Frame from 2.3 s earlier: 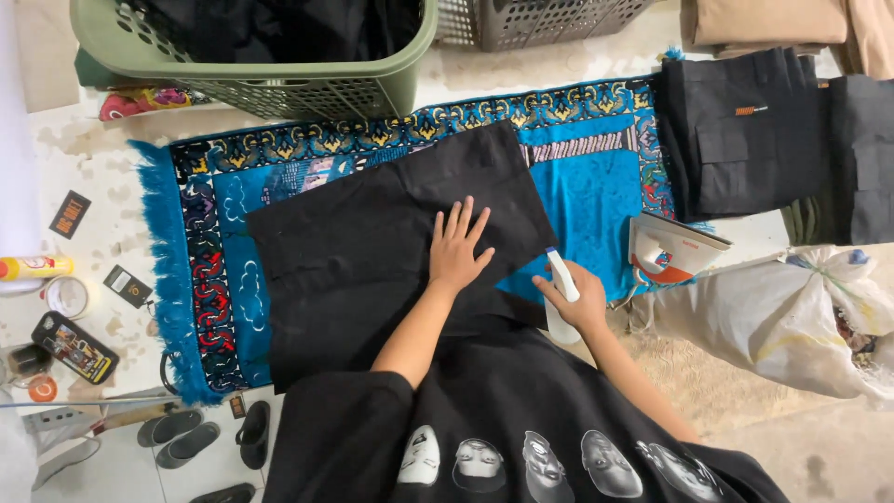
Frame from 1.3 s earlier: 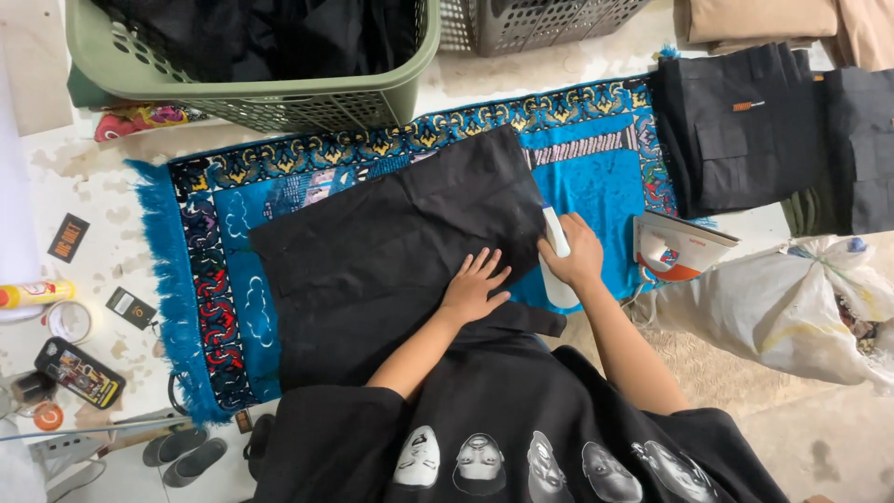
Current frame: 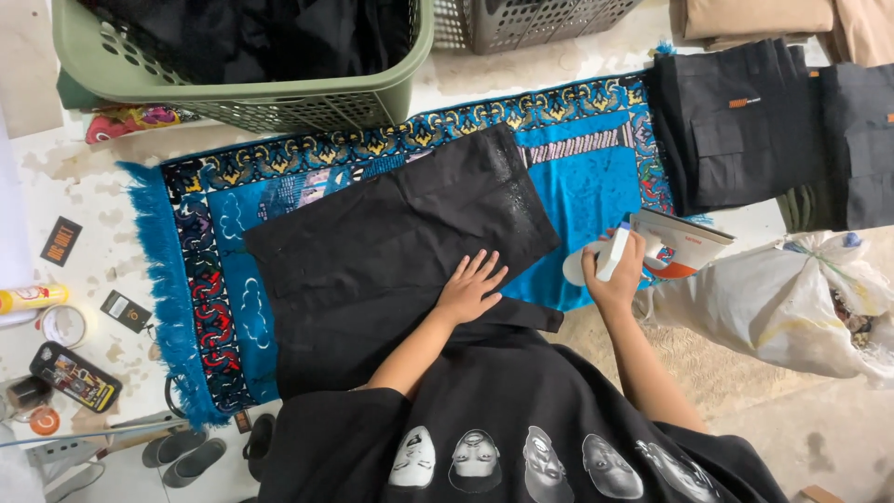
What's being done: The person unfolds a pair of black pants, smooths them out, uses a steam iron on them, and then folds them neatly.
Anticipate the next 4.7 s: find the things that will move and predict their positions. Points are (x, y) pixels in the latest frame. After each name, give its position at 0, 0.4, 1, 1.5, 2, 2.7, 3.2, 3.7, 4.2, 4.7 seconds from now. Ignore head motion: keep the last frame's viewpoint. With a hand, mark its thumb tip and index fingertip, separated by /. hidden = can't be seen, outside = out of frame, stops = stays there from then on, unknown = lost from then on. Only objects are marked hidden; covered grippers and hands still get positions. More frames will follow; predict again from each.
white spray bottle: (594, 261) (598, 252) (735, 285) (761, 222) stops
white and orange iron: (675, 246) (675, 246) (675, 246) (675, 246) (675, 246) (654, 246) (519, 232) (529, 210) (520, 176) (519, 178)
left hand: (500, 296)/(509, 268) (500, 296)/(508, 268) (501, 293)/(508, 264) (499, 297)/(512, 277) (496, 301)/(512, 279) (503, 296)/(510, 287) (485, 282)/(460, 217) (484, 281)/(473, 242) (478, 296)/(484, 267) (478, 297)/(485, 267)
right hand: (588, 248)/(606, 232) (589, 240)/(612, 228) (749, 274)/(781, 274) (773, 205)/(815, 212) (703, 287)/(722, 280) (647, 259)/(654, 256) (513, 226)/(526, 215) (520, 202)/(537, 198) (511, 163)/(531, 157) (508, 163)/(527, 161)

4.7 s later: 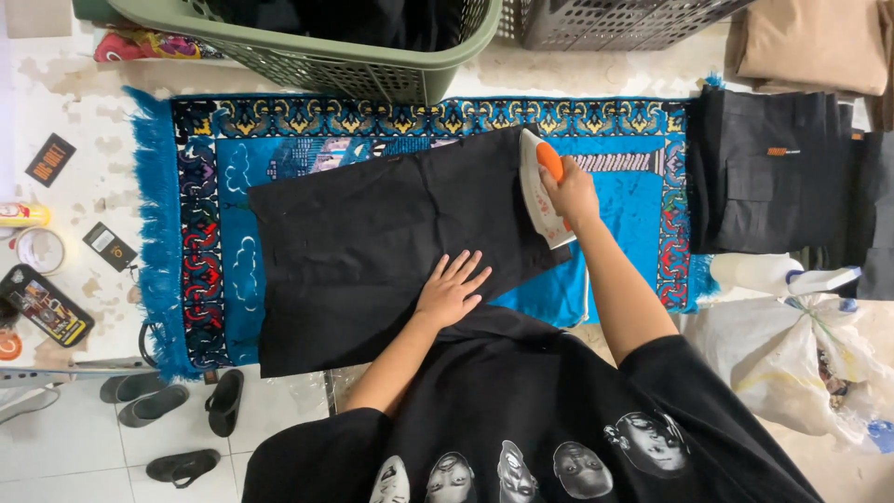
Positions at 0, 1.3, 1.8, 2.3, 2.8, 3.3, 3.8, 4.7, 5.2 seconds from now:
white and orange iron: (546, 186) (550, 211) (550, 216) (545, 193) (553, 253) (486, 267) (510, 246) (533, 217) (541, 230)
left hand: (479, 298)/(492, 269) (479, 298)/(493, 269) (479, 297)/(493, 268) (479, 298)/(491, 268) (471, 308)/(475, 291) (399, 246)/(369, 218) (379, 240)/(327, 214) stops
right hand: (537, 169)/(556, 169) (544, 197)/(561, 202) (542, 202)/(560, 205) (539, 173)/(557, 182) (542, 244)/(562, 253) (477, 265)/(493, 264) (511, 256)/(512, 243) (534, 218)/(539, 210) (544, 231)/(549, 223)

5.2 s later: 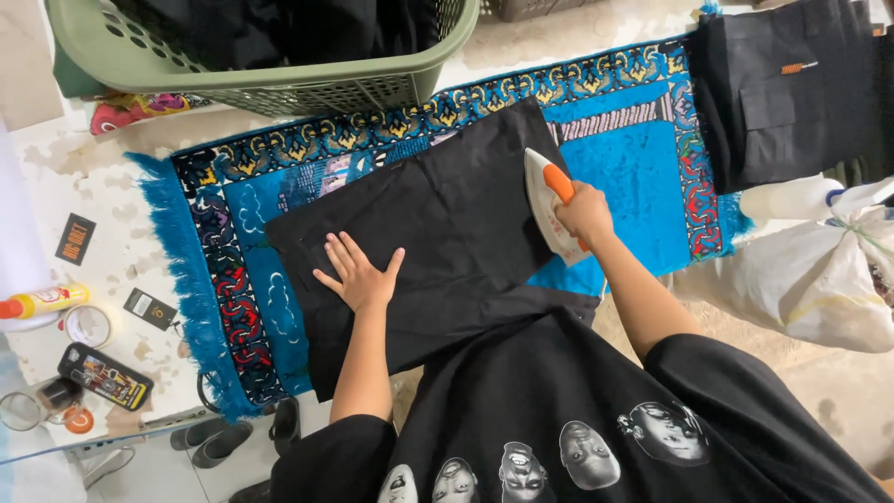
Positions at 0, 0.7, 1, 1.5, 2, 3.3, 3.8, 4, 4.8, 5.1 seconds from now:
white and orange iron: (556, 203) (572, 244) (500, 247) (518, 227) (552, 188) (565, 248) (550, 158) (560, 176) (582, 210) (533, 223)
left hand: (399, 249)/(344, 235) (398, 248)/(343, 234) (403, 254)/(383, 218) (412, 250)/(400, 220) (414, 252)/(399, 220) (434, 253)/(412, 224) (492, 290)/(486, 258) (491, 289)/(484, 257) (422, 304)/(389, 293) (376, 324)/(317, 339)
right hand: (561, 204)/(564, 195) (574, 254)/(577, 242) (506, 254)/(506, 242) (527, 236)/(525, 225) (556, 197)/(562, 186) (572, 260)/(575, 249) (561, 154)/(557, 145) (569, 183)/(566, 171) (589, 216)/(593, 202) (535, 230)/(535, 213)

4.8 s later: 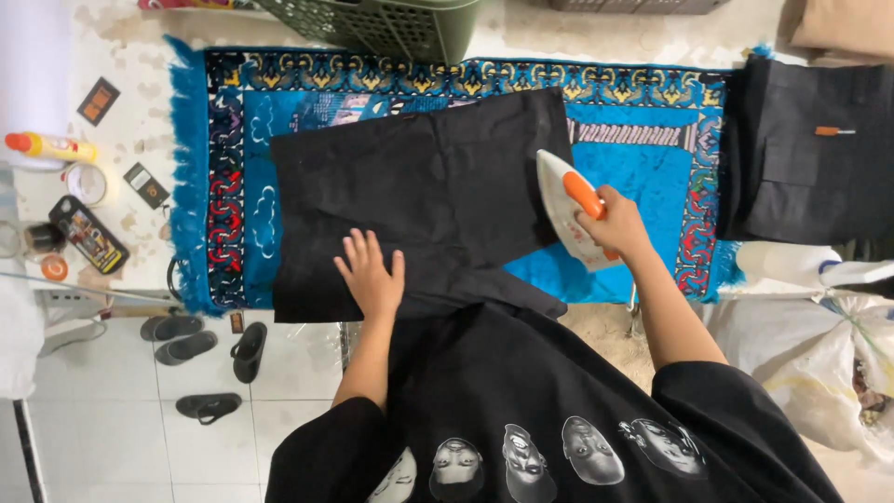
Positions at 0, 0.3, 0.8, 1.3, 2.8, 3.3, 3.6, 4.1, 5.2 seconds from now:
white and orange iron: (577, 208) (524, 210) (472, 188) (459, 208) (485, 206) (562, 176) (583, 176) (739, 220) (718, 266)
left hand: (397, 254)/(370, 234) (349, 261)/(290, 257) (317, 285)/(302, 293) (304, 241)/(270, 223) (312, 231)/(310, 248) (372, 243)/(349, 226) (414, 287)/(371, 270) (317, 315)/(350, 311) (334, 324)/(344, 319)
right hand: (582, 215)/(591, 204) (528, 216)/(533, 201) (484, 193)/(494, 180) (479, 216)/(483, 201) (498, 205)/(514, 191) (571, 167)/(578, 162) (589, 170)/(596, 164) (739, 219)/(753, 220) (522, 318)/(542, 309)

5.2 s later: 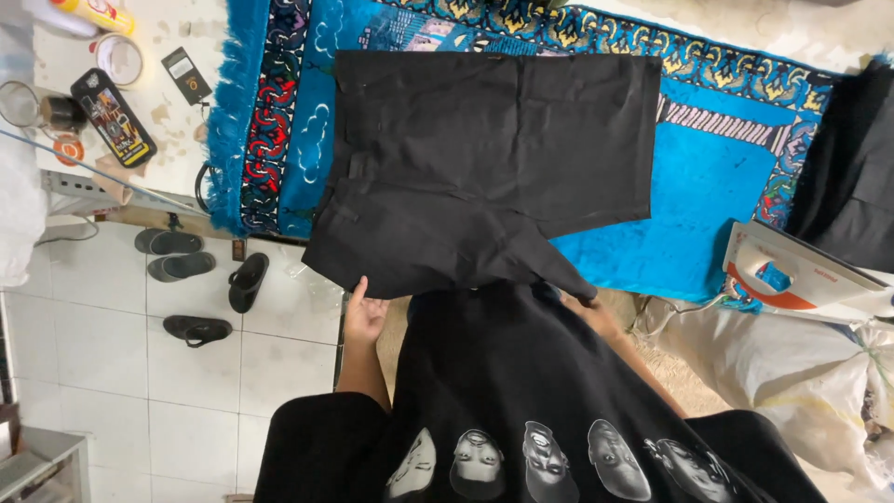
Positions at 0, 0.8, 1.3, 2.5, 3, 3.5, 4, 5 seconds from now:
black short pants: (482, 175) (484, 166) (482, 183) (475, 195) (474, 206) (490, 209) (502, 221) (497, 205)
left hand: (366, 268)/(372, 264) (360, 217)/(391, 198) (361, 250)/(363, 240) (322, 274)/(325, 276) (314, 261)/(323, 269) (300, 239)/(308, 239) (293, 259)/(280, 263) (363, 345)/(360, 290)
right hand: (557, 296)/(574, 291) (576, 255)/(610, 222) (586, 323)/(576, 309) (548, 329)/(567, 321) (533, 333)/(549, 316) (650, 306)/(662, 295) (649, 352)/(686, 307) (600, 372)/(594, 354)

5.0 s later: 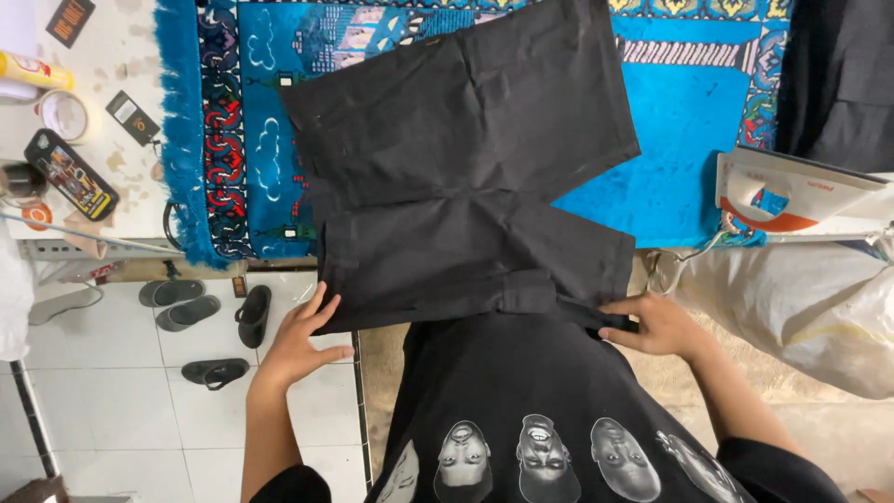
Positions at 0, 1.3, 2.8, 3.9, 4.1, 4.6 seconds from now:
black short pants: (461, 182) (440, 87) (459, 139) (461, 163) (462, 162) (458, 168)
left hand: (350, 351)/(338, 296) outside (486, 244)/(471, 258) (395, 221)/(378, 229) (391, 216)/(374, 229) (503, 249)/(488, 264)
right hand: (602, 334)/(594, 317) (663, 6)/outside (572, 237)/(593, 237) (554, 307)/(556, 269) (556, 305)/(555, 267) (546, 315)/(555, 270)

